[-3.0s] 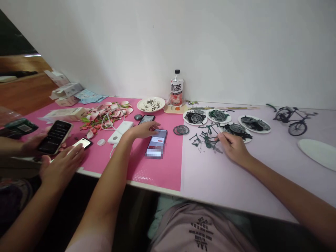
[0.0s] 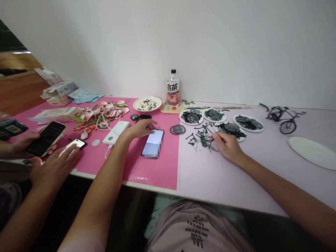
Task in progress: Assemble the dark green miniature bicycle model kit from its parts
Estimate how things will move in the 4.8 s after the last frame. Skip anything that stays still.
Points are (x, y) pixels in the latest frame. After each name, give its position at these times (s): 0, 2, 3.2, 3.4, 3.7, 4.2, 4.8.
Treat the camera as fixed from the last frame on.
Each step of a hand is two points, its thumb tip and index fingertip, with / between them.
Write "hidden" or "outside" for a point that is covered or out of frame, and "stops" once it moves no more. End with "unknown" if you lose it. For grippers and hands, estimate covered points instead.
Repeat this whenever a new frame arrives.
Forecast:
smartphone with lit screen: (153, 143) (153, 143) (153, 129) stops
dark green miniature bicycle frame: (204, 137) (204, 137) (201, 136) (199, 135) (199, 136) (202, 135) (199, 133)
small thin screwdriver: (219, 137) (218, 138) (214, 139) (212, 139) hidden hidden hidden
left hand: (161, 126)/(151, 130) (162, 148)/(147, 148) (160, 129)/(149, 129) (160, 121)/(151, 124) (175, 124)/(170, 126) (203, 128)/(197, 131) (188, 120)/(186, 124)
right hand: (213, 135)/(212, 142) (212, 136)/(212, 143) (208, 137)/(208, 145) (206, 137)/(208, 145) (207, 136)/(206, 143) (212, 132)/(209, 137) (209, 135)/(206, 134)

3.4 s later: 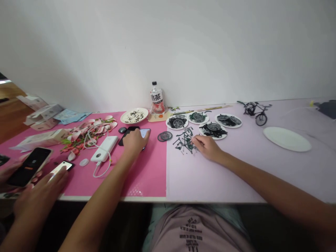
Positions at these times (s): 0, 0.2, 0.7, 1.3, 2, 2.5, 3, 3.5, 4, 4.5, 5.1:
small thin screwdriver: (197, 141) hidden hidden hidden hidden hidden hidden (196, 145) (202, 139) (204, 135) hidden
left hand: (148, 131)/(140, 135) (162, 132)/(158, 134) (187, 132)/(183, 135) (173, 127)/(173, 131) (172, 126)/(170, 131) (175, 128)/(173, 135) (177, 131)/(175, 136) (175, 129)/(174, 131) (181, 134)/(179, 132) (186, 137)/(188, 140) (187, 144)/(192, 145)
right hand: (192, 140)/(195, 148) (192, 139)/(193, 146) (196, 135)/(195, 140) (195, 138)/(193, 137) (187, 148)/(183, 143) (182, 157)/(178, 148) (182, 153)/(180, 152) (190, 146)/(189, 146) (195, 138)/(195, 141) (198, 133)/(200, 140) (202, 134)/(202, 140)

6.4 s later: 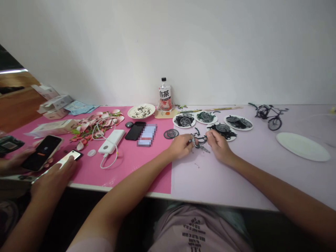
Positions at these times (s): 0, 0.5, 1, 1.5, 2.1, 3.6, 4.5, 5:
left hand: (192, 144)/(196, 146) (193, 143)/(195, 146) (195, 142)/(194, 147) (194, 142)/(194, 146) (191, 143)/(194, 146) (194, 142)/(196, 146) (192, 138)/(193, 134) (189, 134)/(190, 133)

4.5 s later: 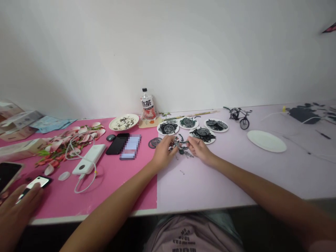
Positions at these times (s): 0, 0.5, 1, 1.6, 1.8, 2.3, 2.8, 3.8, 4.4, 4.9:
left hand: (177, 145)/(178, 141) (174, 141)/(175, 140) (171, 142)/(177, 139) (172, 143)/(178, 142) (172, 143)/(178, 142) (169, 143)/(177, 141) (172, 141)/(175, 140) (175, 139)/(171, 139) (174, 139)/(171, 138) (174, 140)/(172, 136)
right hand: (188, 136)/(189, 146) (191, 136)/(187, 144) (186, 140)/(186, 139) (186, 143)/(186, 142) (185, 143)/(186, 143) (185, 145)/(186, 142) (186, 142)/(187, 140) (184, 143)/(189, 146) (182, 144)/(182, 148) (182, 146)/(183, 146)

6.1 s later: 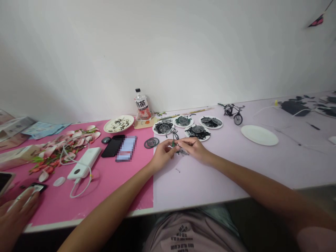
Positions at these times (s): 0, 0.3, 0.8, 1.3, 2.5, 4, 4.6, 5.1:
left hand: (181, 147)/(179, 144) (177, 143)/(173, 143) (174, 142)/(170, 142) (175, 143)/(169, 142) (162, 135)/(161, 138) (166, 137)/(168, 143) (166, 136)/(168, 142) (163, 134)/(165, 140)
right hand: (178, 143)/(175, 147) (183, 137)/(180, 142) (183, 147)/(182, 148) (183, 141)/(183, 143) (180, 145)/(180, 146) (187, 141)/(177, 139) (184, 141)/(178, 144) (180, 142)/(180, 146)

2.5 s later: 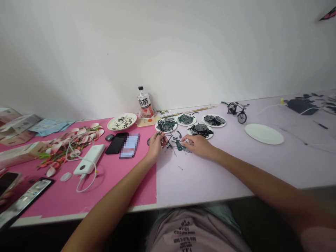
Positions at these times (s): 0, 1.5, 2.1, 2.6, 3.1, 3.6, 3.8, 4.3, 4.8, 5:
small thin screwdriver: hidden hidden hidden hidden (202, 133) (200, 134) (198, 135) (195, 137) (193, 137) (192, 138)
left hand: (165, 133)/(164, 136) (169, 135)/(171, 141) (169, 134)/(171, 140) (165, 132)/(167, 138) (167, 133)/(168, 140) (172, 136)/(172, 143) (174, 137)/(174, 145) (176, 139)/(175, 145) (175, 137)/(172, 140) (176, 138)/(171, 140)
right hand: (182, 143)/(182, 144) (189, 139)/(179, 137) (186, 139)/(181, 142) (183, 140)/(182, 144) (192, 130)/(195, 132) (190, 129)/(192, 134) (186, 134)/(189, 136) (185, 136)/(188, 138) (184, 137)/(184, 139) (182, 138)/(184, 141)

